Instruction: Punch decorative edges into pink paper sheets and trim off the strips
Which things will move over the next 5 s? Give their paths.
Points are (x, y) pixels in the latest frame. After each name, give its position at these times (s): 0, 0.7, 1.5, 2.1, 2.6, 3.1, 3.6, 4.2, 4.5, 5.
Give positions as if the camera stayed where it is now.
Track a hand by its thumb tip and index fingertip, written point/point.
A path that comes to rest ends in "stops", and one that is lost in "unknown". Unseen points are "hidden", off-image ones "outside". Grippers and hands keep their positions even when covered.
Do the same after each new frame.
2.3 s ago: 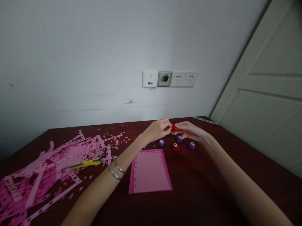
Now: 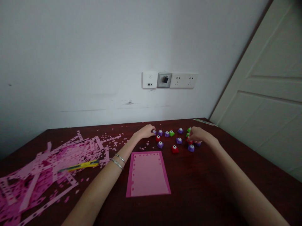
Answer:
purple craft punch: (160, 132) (160, 132) (161, 131) (156, 127) hidden hidden hidden (154, 130) stops
purple craft punch: (167, 134) (167, 134) (173, 123) (165, 133) (163, 138) stops
green craft punch: (172, 133) (172, 133) (172, 133) (172, 133) (172, 133) (173, 123) (169, 124) (166, 130) (164, 133) (164, 133)
purple craft punch: (180, 131) hidden hidden hidden (180, 130) (179, 122) (181, 120) (174, 132) stops
purple craft punch: (179, 141) (179, 141) (179, 141) (179, 141) (179, 141) (179, 141) (179, 141) (179, 141) (181, 140) (180, 130)
left hand: (156, 134)/(157, 132) (154, 131)/(155, 132) (162, 133)/(164, 133) (156, 128)/(158, 128) (171, 134)/(171, 132) (171, 124)/(173, 123) (165, 125)/(171, 123) (168, 134)/(168, 133) (184, 146)/(182, 142) (180, 129)/(181, 128)
right hand: (189, 142)/(191, 141) (173, 135)/(169, 131) (176, 125)/(173, 124) (165, 136)/(165, 134) (180, 126)/(179, 125) (181, 121)/(178, 120) (183, 119)/(177, 118) (174, 133)/(173, 129) (188, 128)/(192, 127) (190, 124)/(193, 128)

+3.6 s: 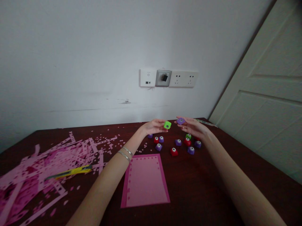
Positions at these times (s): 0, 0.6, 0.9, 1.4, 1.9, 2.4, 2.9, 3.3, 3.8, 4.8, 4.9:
red craft punch: (188, 142) (188, 142) (188, 142) (188, 142) (188, 142) (188, 142) (188, 142) (187, 141) (188, 138) (180, 140) (180, 142)
green craft punch: (168, 125) (164, 132) (163, 135) stops
purple craft punch: (181, 121) (173, 133) stops
purple craft punch: (178, 143) (178, 143) (180, 142) (179, 132) (176, 131) (174, 139) (173, 140) (171, 141) stops
green craft punch: (190, 131) (190, 131) (190, 130) (193, 126) (183, 122) (192, 129) (191, 132) stops
red craft punch: (198, 137) (198, 137) (197, 135) (195, 134) (192, 132) (196, 135) (199, 137) hidden hidden (199, 137) (199, 137)
red craft punch: (174, 152) (174, 152) (174, 152) (174, 152) (174, 152) (174, 152) (174, 152) (176, 149) (165, 136) (172, 153) hidden
green craft punch: (188, 136) (188, 136) (188, 136) (188, 136) (188, 136) (188, 136) (188, 136) hidden hidden (184, 138) (183, 139)
left hand: (164, 126)/(170, 124) (166, 135)/(167, 134) (183, 148)/(182, 143) (179, 130)/(181, 130) (172, 130)/(178, 128) (174, 141)/(177, 137) (182, 153)/(178, 147) (177, 153)/(178, 152) (162, 137)/(169, 133) (170, 158)/(172, 157) (174, 159)/(174, 155)
right hand: (183, 120)/(177, 119) (173, 134)/(172, 129) (187, 128)/(191, 127) (189, 125)/(192, 128) (185, 118)/(180, 124) (187, 130)/(191, 130) (188, 127)/(191, 127) (183, 144)/(184, 139) (183, 140)/(185, 138) (177, 143)/(179, 143) (177, 144)/(178, 144)

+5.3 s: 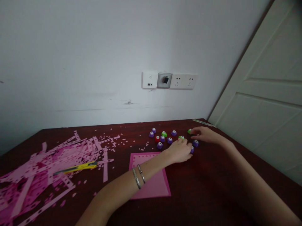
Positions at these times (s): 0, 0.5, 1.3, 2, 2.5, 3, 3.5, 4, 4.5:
green craft punch: (164, 134) (164, 134) (164, 134) (164, 134) (164, 134) (164, 134) (156, 132) (143, 126) (142, 127)
green craft punch: (190, 132) (190, 132) (190, 132) (190, 132) (188, 131) (180, 131) hidden hidden hidden
red craft punch: (198, 136) (198, 136) (198, 136) (198, 136) (188, 136) hidden hidden hidden hidden
red craft punch: hidden hidden hidden (170, 151) (172, 145) (171, 145) (158, 140) hidden hidden
green craft punch: (182, 138) (182, 138) (182, 138) (182, 138) (181, 139) (180, 138) (163, 134) hidden hidden
purple craft punch: (191, 150) (186, 151) (181, 153) (177, 153) stops
purple craft punch: (195, 143) (195, 143) (189, 141) (190, 150) (183, 143) (181, 141) hidden hidden hidden
purple craft punch: (159, 146) (159, 146) hidden hidden (163, 140) (162, 139) hidden hidden hidden
left hand: (192, 155)/(191, 145) (188, 154)/(189, 151) (185, 159)/(186, 156) (169, 155)/(157, 131) (171, 149)/(157, 125) (166, 148)/(156, 125) (157, 144)/(150, 122) (145, 137)/(140, 120) (136, 144)/(135, 128)
right hand: (191, 138)/(189, 136) (195, 145)/(192, 143) (190, 144)/(186, 143) (196, 150)/(203, 130) (181, 146)/(187, 123) (179, 145)/(179, 124) (161, 144)/(162, 122) (147, 137)/(149, 118) (171, 146)/(169, 137)

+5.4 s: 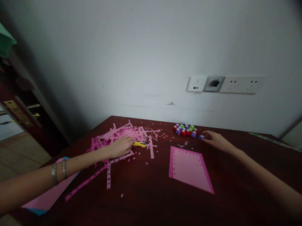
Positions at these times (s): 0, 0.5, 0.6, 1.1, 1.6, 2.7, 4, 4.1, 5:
yellow utility knife: (137, 144) (137, 144) (137, 144) (136, 143) (170, 143) (204, 160) (217, 152) (215, 153) (180, 161)
light pink punched sheet: (189, 167) (189, 167) (189, 167) (189, 167) (189, 167) (189, 157) (173, 194) (173, 198) (163, 169)
right hand: (203, 139)/(202, 134) (209, 160)/(204, 156) (209, 160)/(204, 157) (205, 151)/(202, 152) (188, 143)/(180, 142) (208, 169)/(201, 162) (218, 160)/(212, 155) (216, 162)/(210, 156) (182, 166)/(175, 159)

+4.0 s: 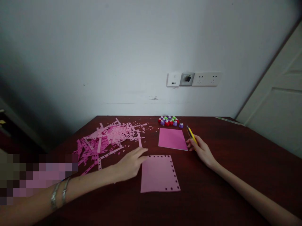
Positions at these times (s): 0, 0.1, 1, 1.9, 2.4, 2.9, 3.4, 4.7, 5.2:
yellow utility knife: (191, 134) (190, 135) (164, 146) (159, 143) (158, 143) (158, 143) (176, 152) (186, 139) (181, 138)
light pink punched sheet: (159, 173) (159, 176) (151, 156) (152, 157) (152, 157) (152, 157) (158, 175) (172, 164) (173, 164)
left hand: (140, 165)/(151, 161) (149, 180)/(158, 169) (153, 158)/(154, 146) (155, 159)/(156, 144) (156, 160)/(156, 144) (157, 160)/(156, 143) (164, 180)/(166, 161) (181, 170)/(180, 153) (181, 170)/(180, 154)
right hand: (191, 140)/(188, 137) (190, 141)/(187, 138) (166, 149)/(160, 146) (163, 148)/(160, 147) (161, 149)/(160, 148) (162, 150)/(159, 146) (181, 159)/(174, 152) (189, 145)/(185, 135) (185, 144)/(180, 134)

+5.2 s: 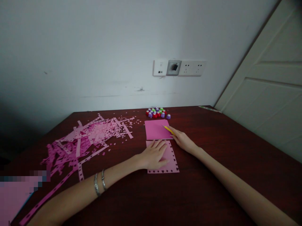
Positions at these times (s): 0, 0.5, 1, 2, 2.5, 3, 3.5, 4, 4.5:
yellow utility knife: (169, 130) (181, 144) (174, 144) (172, 143) (173, 145) (174, 150) (177, 157) (181, 167) (185, 174)
left hand: (169, 161)/(168, 145) (171, 162)/(168, 144) (172, 163)/(169, 143) (174, 162)/(169, 144) (174, 162)/(169, 147) (176, 163)/(170, 145) stops
right hand: (172, 135)/(167, 126) (182, 145)/(176, 142) (179, 148)/(175, 149) (177, 151)/(174, 148) (179, 156)/(175, 148) (182, 163)/(177, 153) (186, 174)/(179, 160) (193, 189)/(184, 173) (199, 202)/(185, 182)

